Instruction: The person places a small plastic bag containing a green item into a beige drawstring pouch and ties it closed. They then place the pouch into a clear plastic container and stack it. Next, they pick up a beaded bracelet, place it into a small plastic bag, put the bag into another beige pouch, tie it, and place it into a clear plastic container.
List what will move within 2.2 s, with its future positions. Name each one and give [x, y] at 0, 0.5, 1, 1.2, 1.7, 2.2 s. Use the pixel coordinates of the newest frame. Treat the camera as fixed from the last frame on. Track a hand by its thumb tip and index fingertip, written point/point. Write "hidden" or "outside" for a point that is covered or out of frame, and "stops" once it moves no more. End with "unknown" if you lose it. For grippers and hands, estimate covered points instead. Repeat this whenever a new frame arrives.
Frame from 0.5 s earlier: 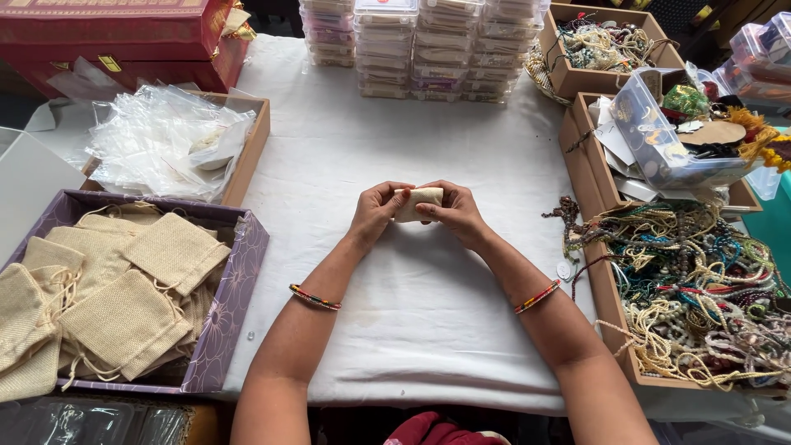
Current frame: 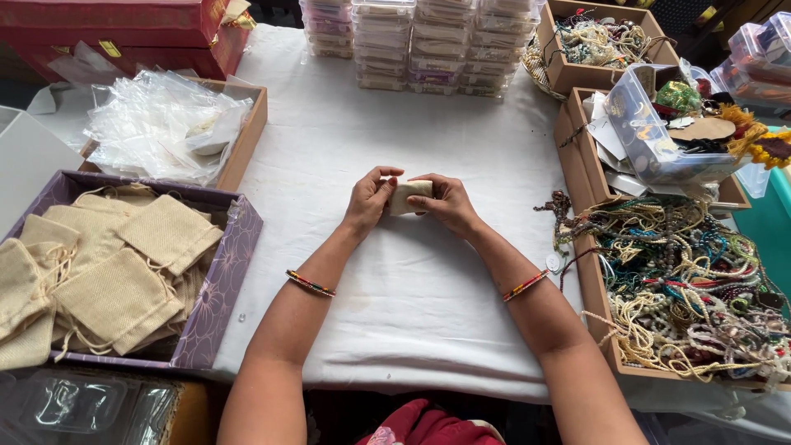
folded beige drawstring pouch: [410, 197] [422, 188] stops
small clear plastic container: hidden hidden hidden hidden [52, 377] [60, 345]
left hand: [394, 177]/[404, 174] [285, 191]/[277, 169] [129, 413]/[45, 389] [96, 389]/[59, 392] [100, 387]/[73, 386] [122, 293]/[119, 283]
right hand: [409, 198]/[407, 184] [423, 185]/[419, 174] stops

